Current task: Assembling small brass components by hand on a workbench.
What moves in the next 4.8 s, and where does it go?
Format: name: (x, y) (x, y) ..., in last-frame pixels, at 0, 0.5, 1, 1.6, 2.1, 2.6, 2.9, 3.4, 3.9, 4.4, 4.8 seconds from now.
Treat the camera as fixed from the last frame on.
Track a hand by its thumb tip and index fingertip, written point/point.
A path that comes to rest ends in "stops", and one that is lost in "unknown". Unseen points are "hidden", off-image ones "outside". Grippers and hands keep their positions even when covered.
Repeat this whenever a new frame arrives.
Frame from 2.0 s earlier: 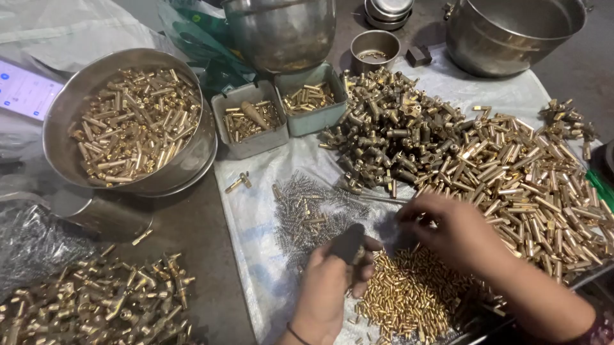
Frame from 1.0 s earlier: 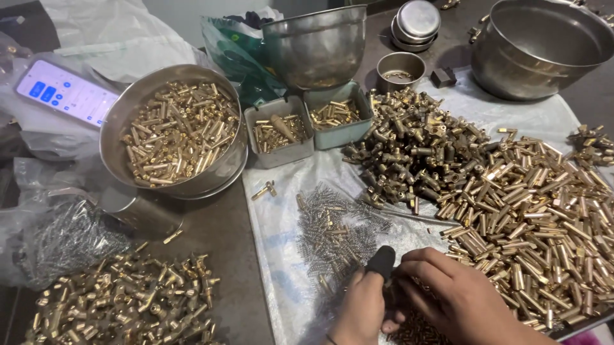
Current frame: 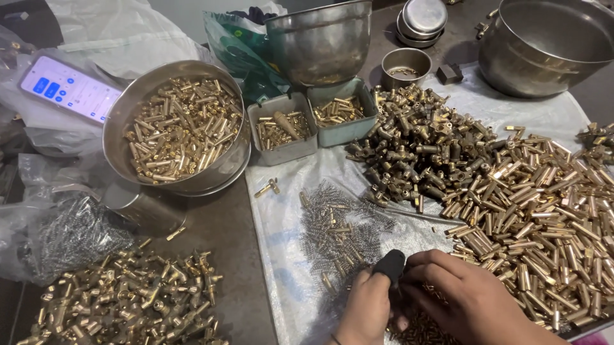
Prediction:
brass valve body with flange: hidden hidden hidden hidden hidden hidden hidden hidden (358, 253) (398, 275) (409, 279)
left hand: (390, 266)/(408, 282) (396, 261)/(408, 275) (406, 260)/(422, 289) (387, 254)/(410, 280) (395, 260)/(417, 277) (405, 268)/(412, 292) (411, 268)/(422, 275) (414, 293)/(413, 262) (380, 262)/(371, 225) (417, 295)/(413, 274) (414, 294)/(411, 268)
right hand: (415, 296)/(412, 277) (429, 300)/(422, 280) (435, 302)/(425, 281) (432, 289)/(424, 274) (429, 298)/(421, 275) (431, 309)/(425, 286) (428, 246)/(426, 234) (418, 204)/(417, 190) (418, 274)/(403, 255) (438, 278)/(419, 250) (449, 304)/(421, 270)

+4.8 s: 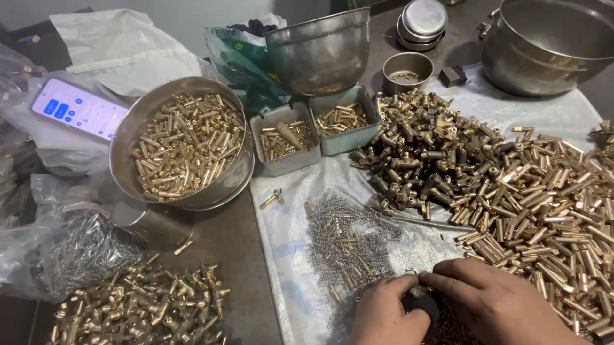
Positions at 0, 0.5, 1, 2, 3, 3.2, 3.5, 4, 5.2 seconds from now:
brass valve body with flange: (418, 289) (423, 296) (425, 302) (421, 291) (432, 299) (428, 297) (424, 300) (401, 295) (403, 309)
left hand: (424, 305)/(420, 278) (436, 311)/(431, 286) (437, 321)/(440, 294) (444, 301)/(437, 286) (446, 315)/(442, 299) (447, 314)/(446, 291) (446, 331)/(457, 315) (401, 267)/(417, 288) (392, 281)/(407, 285)
right hand: (461, 315)/(431, 280) (459, 303)/(444, 285) (457, 307)/(443, 295) (503, 270)/(494, 252) (449, 277)/(445, 267) (451, 280)/(447, 270) (447, 304)/(438, 283) (452, 281)/(435, 261) (422, 301)/(418, 284)

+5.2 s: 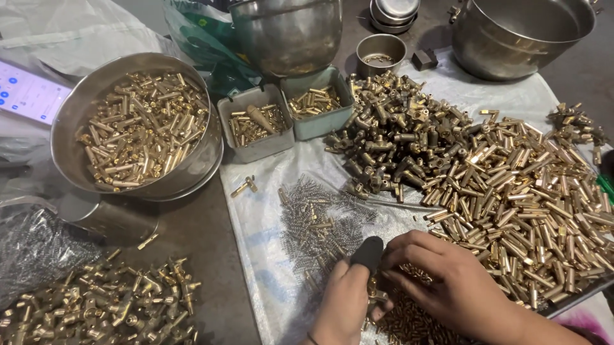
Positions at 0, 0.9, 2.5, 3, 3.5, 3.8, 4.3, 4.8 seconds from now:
brass valve body with flange: hidden hidden hidden hidden (379, 248) (399, 265) (391, 263) (393, 269)
left hand: (365, 263)/(380, 267) (368, 249)/(387, 253) outside outside/(476, 343) (379, 272)/(379, 239) (405, 293)/(402, 262) (393, 293)/(389, 265) (407, 283)/(416, 264)
right hand: (393, 281)/(389, 265) (415, 194)/(417, 168) (380, 269)/(367, 254) (350, 303)/(334, 280) (408, 267)/(399, 247) (435, 246)/(425, 229) (421, 256)/(415, 246) (486, 196)/(486, 187)

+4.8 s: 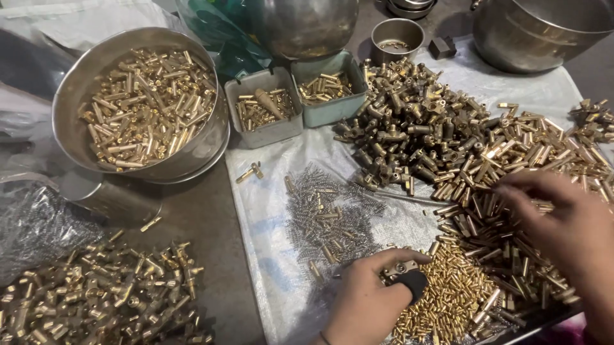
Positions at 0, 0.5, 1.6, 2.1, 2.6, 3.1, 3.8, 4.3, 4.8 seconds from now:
brass valve body with flange: (403, 268) (399, 263) (404, 271) (371, 271) (376, 262) (374, 260) (376, 259) (373, 267) hidden
left hand: (418, 283)/(427, 264) (404, 282)/(418, 253) (415, 291)/(422, 269) (363, 232)/(386, 249) (365, 236)/(392, 260) (362, 238)/(391, 258) (359, 242)/(365, 256) (364, 245)/(371, 258) outside/(73, 303)
right hand: (502, 197)/(502, 187) (478, 198)/(482, 179) (424, 265)/(416, 249) (436, 257)/(419, 238) (403, 260)/(393, 241) (531, 163)/(529, 151) (396, 273)/(390, 248) (409, 266)/(404, 253) (412, 273)/(407, 256)

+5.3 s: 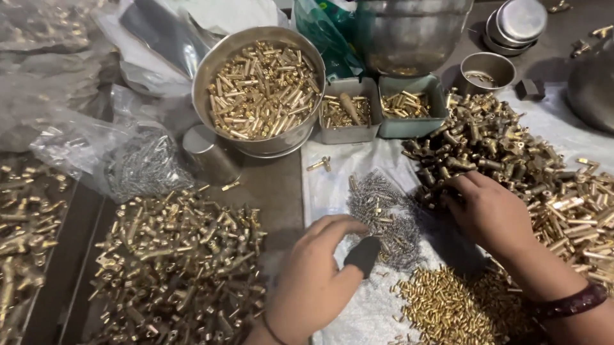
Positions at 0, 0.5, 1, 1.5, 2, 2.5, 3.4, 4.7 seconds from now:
brass valve body with flange: hidden (350, 247) (330, 229) (344, 231) (398, 268) (373, 250) (405, 269) (385, 274)
left hand: (355, 261)/(364, 229) (366, 259)/(370, 239) (342, 244)/(342, 222) (336, 251)/(356, 220) (402, 281)/(402, 265) (392, 266)/(397, 246) (409, 286)/(407, 275) (373, 248)/(390, 271)
right hand: (444, 203)/(449, 185) (432, 276)/(421, 265) (366, 280)/(365, 269) (371, 281)/(368, 271) (416, 263)/(409, 253) (463, 223)/(461, 209) (432, 254)/(424, 244) (413, 283)/(405, 268)

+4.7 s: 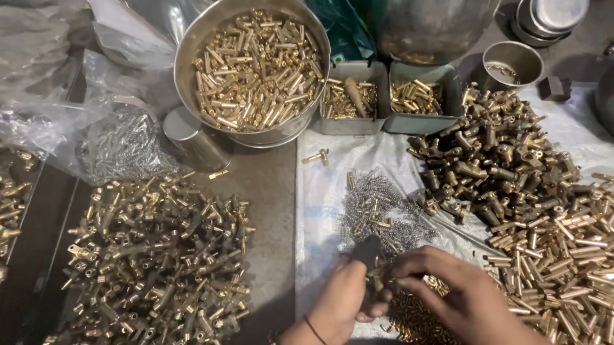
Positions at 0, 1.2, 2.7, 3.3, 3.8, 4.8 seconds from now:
brass valve body with flange: hidden (410, 280) (408, 288) (388, 274) (404, 284) hidden
brass cylindrical plunger: hidden hidden hidden (420, 245) (416, 275) hidden
left hand: (368, 250)/(383, 275) (409, 300)/(421, 273) (408, 309)/(420, 293) (389, 298)/(401, 277) (404, 306)/(416, 288) unknown
right hand: (407, 292)/(400, 275) (439, 248)/(445, 234) (423, 269)/(415, 257) (416, 255)/(405, 230) (429, 278)/(413, 269) (463, 277)/(459, 242)

